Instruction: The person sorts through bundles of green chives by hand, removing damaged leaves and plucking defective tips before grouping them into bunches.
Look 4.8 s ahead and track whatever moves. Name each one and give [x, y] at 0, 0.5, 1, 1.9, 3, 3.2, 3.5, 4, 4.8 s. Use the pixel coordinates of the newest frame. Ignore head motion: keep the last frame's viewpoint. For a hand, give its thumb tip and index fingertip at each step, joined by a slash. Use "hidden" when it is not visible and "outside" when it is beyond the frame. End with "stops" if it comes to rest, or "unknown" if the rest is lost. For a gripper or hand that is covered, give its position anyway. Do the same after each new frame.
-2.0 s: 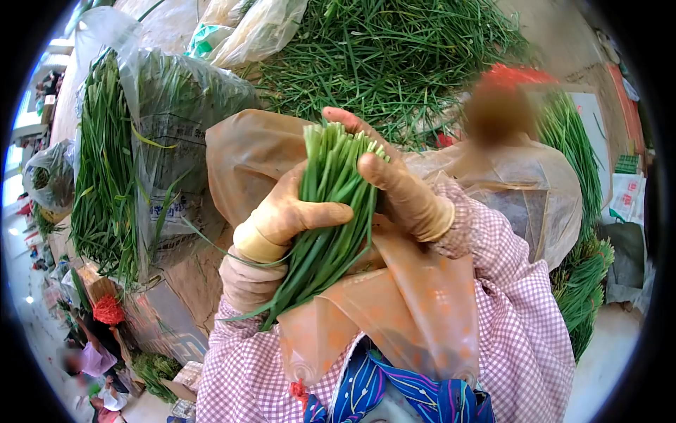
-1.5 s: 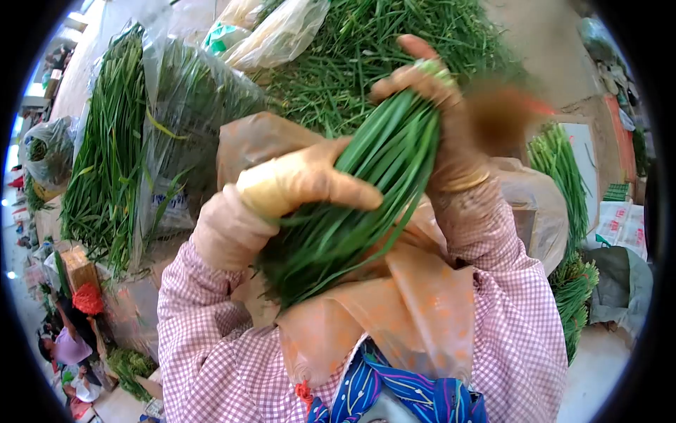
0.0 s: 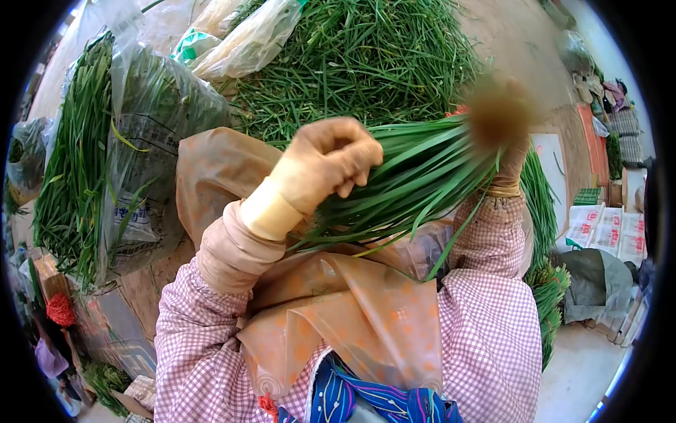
bunch of green chives: [423, 174] [416, 172] [415, 167] [416, 169] [417, 151] [417, 153] [416, 159] [417, 153] [435, 167]
left hand: [374, 144]/[373, 155] [331, 170]/[344, 168] [361, 175]/[351, 166] [380, 147]/[375, 125] [372, 170]/[369, 163] [357, 169]/[352, 163] [352, 166]/[346, 161] [378, 218]/[372, 209] [393, 180]/[401, 169]
right hand: [515, 103]/[506, 80] [528, 109]/[523, 90] [529, 109]/[522, 93] [513, 104]/[503, 93] [502, 107]/[504, 97] [496, 111]/[510, 105] [480, 114]/[496, 110] [511, 107]/[509, 103] [536, 122]/[531, 116]

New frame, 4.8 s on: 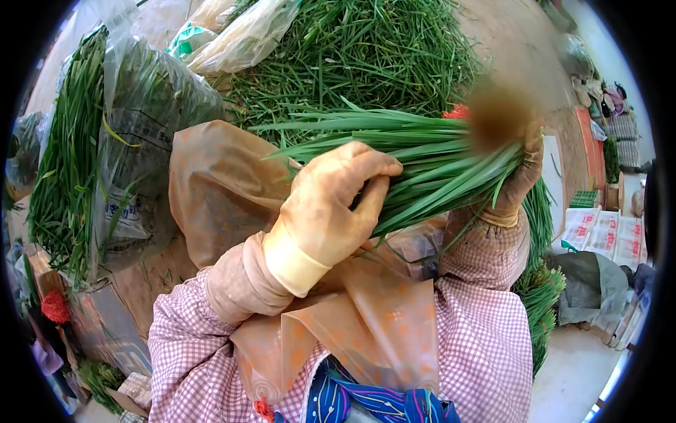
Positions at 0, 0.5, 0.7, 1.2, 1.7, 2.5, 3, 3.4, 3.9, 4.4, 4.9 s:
bunch of green chives: [428, 167] [426, 170] [428, 170] [421, 164] [409, 193] [392, 176] [398, 140] [337, 103] [186, 107] [246, 134] [247, 152]
left hand: [383, 180]/[392, 168] [394, 171]/[398, 151] [397, 165]/[400, 146] [381, 155]/[388, 141] [409, 131]/[406, 135] [327, 101]/[322, 83] [382, 188]/[405, 208] [332, 205]/[351, 199] [235, 234]/[248, 160] [256, 261]/[287, 193] [280, 273]/[289, 213]
right hand: [535, 122]/[530, 116] [535, 126]/[529, 123] [528, 124]/[523, 117] [507, 123]/[509, 116] [461, 122]/[471, 119] [483, 116]/[485, 112] [347, 246]/[349, 245] [282, 285]/[268, 286] [274, 261]/[254, 225] [257, 231]/[252, 188] [260, 227]/[250, 191]

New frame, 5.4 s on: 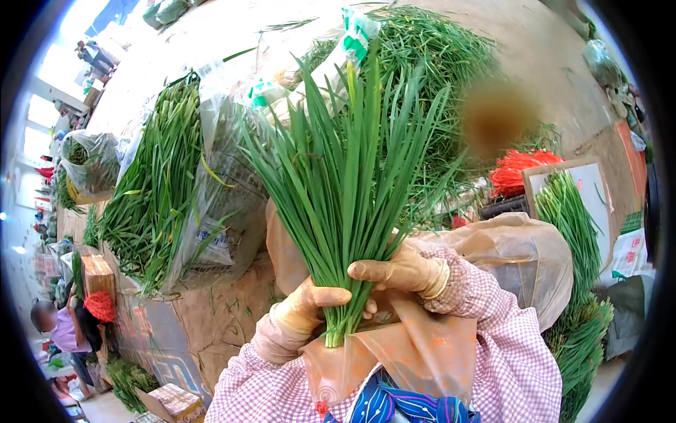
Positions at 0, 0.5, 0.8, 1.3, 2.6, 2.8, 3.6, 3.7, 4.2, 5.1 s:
bunch of green chives: [340, 206] [297, 212] [288, 232] [291, 231] [301, 225] [303, 225] [301, 227] [299, 228] [297, 229] [292, 223]
left hand: [349, 290]/[369, 273] [300, 311]/[316, 276] [290, 322]/[304, 293] [299, 319]/[308, 289] [302, 315]/[312, 286] [301, 315]/[312, 286] [298, 310]/[311, 286] [297, 310]/[310, 287] [294, 311]/[307, 288] [286, 309]/[304, 288]
right hand: [353, 267]/[342, 241] [357, 291]/[337, 266] [490, 172]/[465, 183] [350, 179]/[348, 181] [348, 162]/[354, 151] [394, 102]/[396, 101] [386, 169]/[388, 157] [355, 220]/[356, 205] [343, 215]/[342, 213] [377, 152]/[362, 162]

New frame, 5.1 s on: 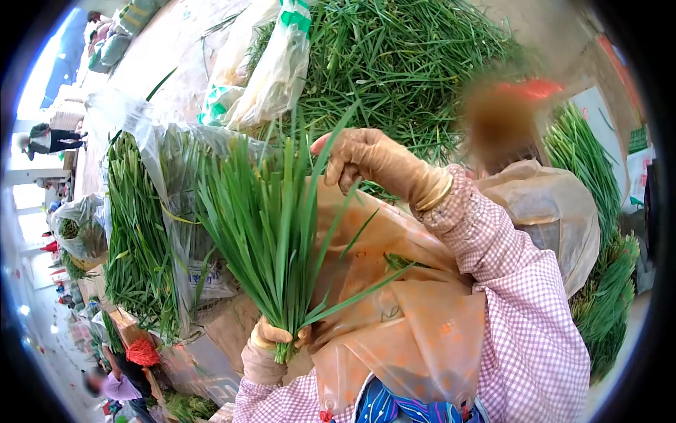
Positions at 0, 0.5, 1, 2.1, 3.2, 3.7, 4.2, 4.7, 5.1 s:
bunch of green chives: [272, 243] [279, 244] [280, 249] [285, 261] [280, 281] [288, 263] [299, 249] [300, 259] [301, 264]
left hand: [291, 336]/[306, 306] [297, 341]/[309, 309] [298, 344]/[311, 308] [317, 335]/[318, 307] [302, 354]/[321, 307] [323, 357]/[330, 301] [327, 342]/[329, 297] [321, 348]/[328, 296] [321, 331]/[329, 298]
right hand: [335, 144]/[324, 158] [386, 76]/[377, 76] [315, 170]/[322, 169] [300, 209]/[301, 206] [293, 292]/[283, 277] [314, 327]/[312, 322] [315, 314]/[309, 304] [370, 117]/[352, 87] [320, 311]/[301, 299]

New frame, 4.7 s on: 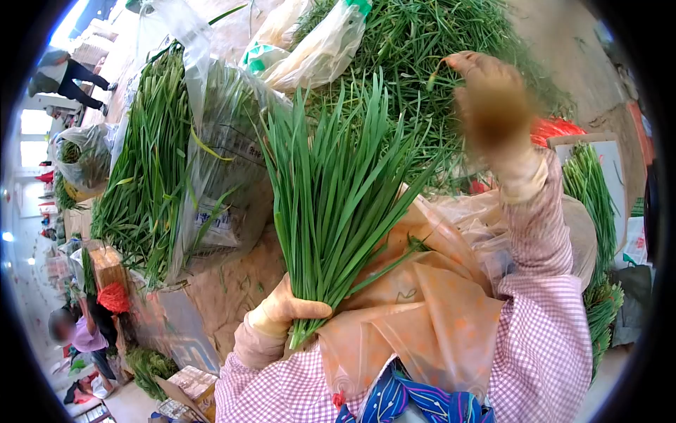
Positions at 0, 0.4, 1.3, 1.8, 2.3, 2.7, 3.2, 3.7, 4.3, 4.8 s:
bunch of green chives: [327, 217] [329, 221] [329, 233] [331, 230] [331, 225] [333, 227] [336, 226] [342, 202] [342, 213] [343, 213]
left hand: [331, 313]/[346, 261] [331, 298]/[343, 265] [336, 314]/[350, 257] [337, 312]/[354, 255] [344, 308]/[351, 259] [348, 309]/[353, 261] [349, 309]/[350, 269] [337, 310]/[339, 257] [315, 317]/[324, 264] [320, 316]/[329, 259]
right hand: [442, 94]/[436, 65] [341, 272]/[328, 254] [336, 208]/[330, 198] [357, 214]/[359, 205] [366, 220]/[373, 213] [370, 239]/[380, 224] [355, 234]/[357, 222] [333, 244]/[338, 236] [488, 122]/[474, 117] [454, 130]/[453, 139]

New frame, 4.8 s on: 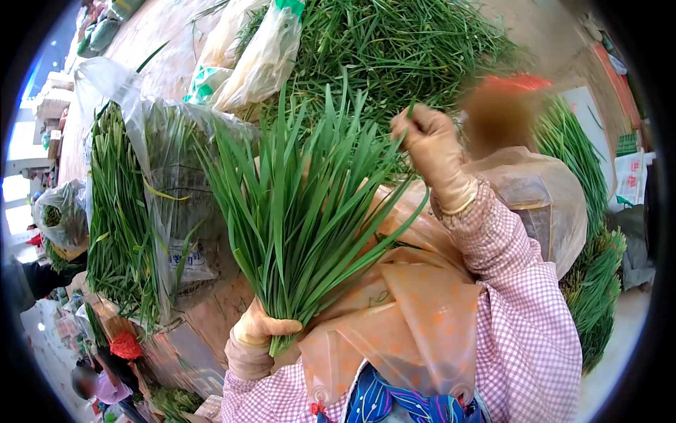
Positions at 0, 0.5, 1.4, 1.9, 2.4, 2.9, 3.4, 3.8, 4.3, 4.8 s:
bunch of green chives: [301, 227] [300, 231] [302, 226] [299, 226] [297, 233] [313, 227] [310, 228] [315, 227] [321, 234] [320, 234]
left hand: [299, 334]/[299, 275] [297, 331]/[305, 281] [296, 333]/[306, 275] [292, 335]/[305, 272] [296, 332]/[309, 271] [302, 331]/[309, 276] [304, 329]/[312, 280] [305, 330]/[315, 285] [306, 330]/[318, 289] [310, 327]/[318, 290]
right hand: [397, 117]/[398, 126] [350, 140]/[348, 126] [392, 72]/[386, 65] [322, 169]/[309, 161] [334, 170]/[327, 162] [385, 70]/[381, 59] [332, 118]/[336, 118] [348, 59]/[341, 64] [284, 122]/[289, 127] [373, 22]/[366, 21]

